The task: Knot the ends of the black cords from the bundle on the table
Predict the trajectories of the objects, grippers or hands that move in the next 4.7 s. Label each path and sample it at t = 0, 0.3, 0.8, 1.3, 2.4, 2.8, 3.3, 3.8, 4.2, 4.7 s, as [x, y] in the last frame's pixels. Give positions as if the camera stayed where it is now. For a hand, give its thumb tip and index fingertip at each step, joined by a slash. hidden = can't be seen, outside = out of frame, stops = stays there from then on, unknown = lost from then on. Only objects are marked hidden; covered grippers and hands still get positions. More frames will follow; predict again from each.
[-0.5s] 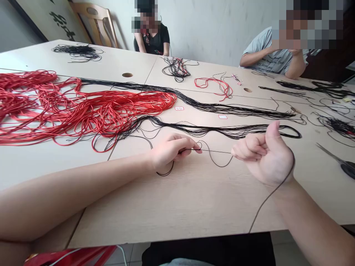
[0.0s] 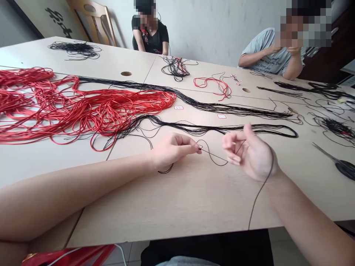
thin black cord: [203, 150] [203, 155] [202, 155] [201, 151] [198, 156] [198, 156] [200, 156] [202, 153] [201, 153] [198, 157]
left hand: [200, 150]/[201, 155] [201, 155]/[205, 162] [199, 153]/[199, 159] [196, 160]/[195, 164] [192, 155]/[192, 159] [194, 153]/[196, 157] [199, 152]/[197, 156] [197, 153]/[200, 157] [196, 149]/[200, 154] [193, 155]/[195, 160]
right hand: [248, 123]/[230, 148] [206, 153]/[204, 161] [204, 149]/[221, 160] [205, 163]/[222, 171] [203, 164]/[226, 176] [202, 172]/[222, 182] [225, 147]/[211, 130] [229, 133]/[230, 126] [228, 135]/[228, 128] [232, 137]/[229, 130]

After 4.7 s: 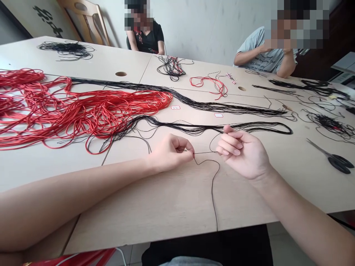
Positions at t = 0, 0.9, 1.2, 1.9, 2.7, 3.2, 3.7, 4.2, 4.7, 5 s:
thin black cord: [196, 157] [196, 155] [196, 158] [193, 148] [196, 153] [197, 151] [198, 158] [198, 158] [195, 149] [196, 149]
left hand: [191, 155]/[193, 160] [190, 154]/[191, 162] [189, 157]/[189, 166] [187, 143]/[178, 153] [194, 153]/[187, 163] [193, 151]/[190, 162] [194, 160]/[190, 170] [193, 159]/[188, 168] [191, 151]/[188, 161] [191, 152]/[187, 161]
right hand: [229, 136]/[226, 129] [229, 136]/[230, 131] [234, 135]/[240, 137] [229, 127]/[227, 127] [200, 155]/[223, 167] [206, 152]/[228, 157] [206, 156]/[232, 161] [207, 156]/[234, 165] [206, 157]/[202, 142] [204, 151]/[203, 152]

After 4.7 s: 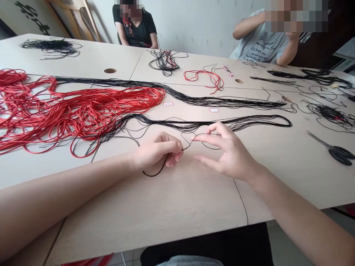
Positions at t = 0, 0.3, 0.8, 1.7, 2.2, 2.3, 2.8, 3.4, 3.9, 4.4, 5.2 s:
thin black cord: [186, 149] [188, 149] [190, 149] [191, 157] [190, 159] [192, 157] [191, 153] [188, 147] [187, 149] stops
left hand: [182, 151]/[177, 162] [181, 153]/[176, 163] [182, 148]/[184, 157] [191, 163]/[187, 169] [187, 162]/[187, 172] [188, 161]/[189, 171] [183, 154]/[184, 162] [182, 146]/[182, 156] stops
right hand: [198, 157]/[193, 140] [197, 150]/[196, 151] [207, 157]/[206, 162] [197, 157]/[198, 160] [196, 160]/[195, 158] [199, 162]/[193, 151] [238, 168]/[252, 174] [282, 142]/[282, 154] [218, 179]/[219, 181] [305, 167]/[307, 173] [290, 146]/[288, 150]

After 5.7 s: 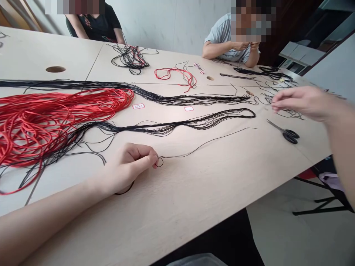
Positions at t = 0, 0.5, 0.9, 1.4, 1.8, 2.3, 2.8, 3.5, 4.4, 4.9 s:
thin black cord: [163, 157] [166, 156] [165, 156] [166, 155] [166, 154] [165, 155] [164, 155] [165, 156] [167, 168] [170, 162]
left hand: [158, 157]/[156, 170] [160, 157]/[160, 168] [160, 157]/[161, 168] [160, 157]/[160, 169] [160, 157]/[160, 168] [159, 156]/[159, 169] [157, 156]/[158, 168] [156, 151]/[158, 164] [167, 166]/[169, 179] [163, 163]/[165, 173]
right hand: [279, 102]/[275, 106] [255, 147]/[249, 141] [255, 146]/[249, 142] [251, 154]/[254, 158] [248, 156]/[241, 158] [227, 145]/[228, 146] [209, 138]/[210, 144] [168, 167]/[170, 170] [165, 162]/[172, 176] unknown

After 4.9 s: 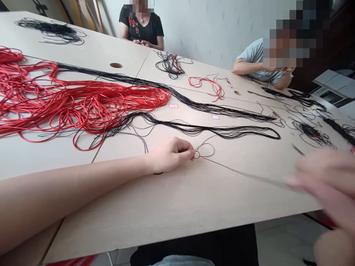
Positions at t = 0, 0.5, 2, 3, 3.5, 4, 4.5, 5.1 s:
thin black cord: [200, 155] [198, 149] [198, 162] [191, 157] [193, 155] [198, 157] [198, 159] [200, 162]
left hand: [194, 154]/[193, 164] [196, 146]/[193, 155] [200, 164]/[195, 171] [192, 149]/[192, 157] [194, 151]/[191, 160] [198, 159]/[196, 169] [196, 161]/[194, 161] [199, 158]/[198, 164]

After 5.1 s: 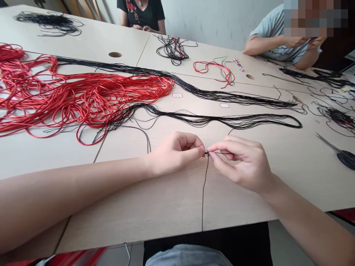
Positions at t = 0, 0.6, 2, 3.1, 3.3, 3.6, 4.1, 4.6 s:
thin black cord: [207, 154] [206, 150] [202, 149] [203, 140] [206, 142] [204, 150] [205, 147] [208, 147]
left hand: [206, 151]/[205, 157] [208, 145]/[205, 154] [208, 149]/[199, 156] [203, 136]/[195, 146] [207, 142]/[199, 151] [211, 147]/[202, 156] [208, 143]/[202, 151] [210, 147]/[204, 152]
right hand: [215, 154]/[209, 154] [215, 153]/[209, 150] [207, 150]/[202, 151] [204, 158]/[216, 169] [215, 149]/[216, 141] [207, 154]/[203, 141] [212, 151]/[211, 152] [215, 151]/[211, 151]

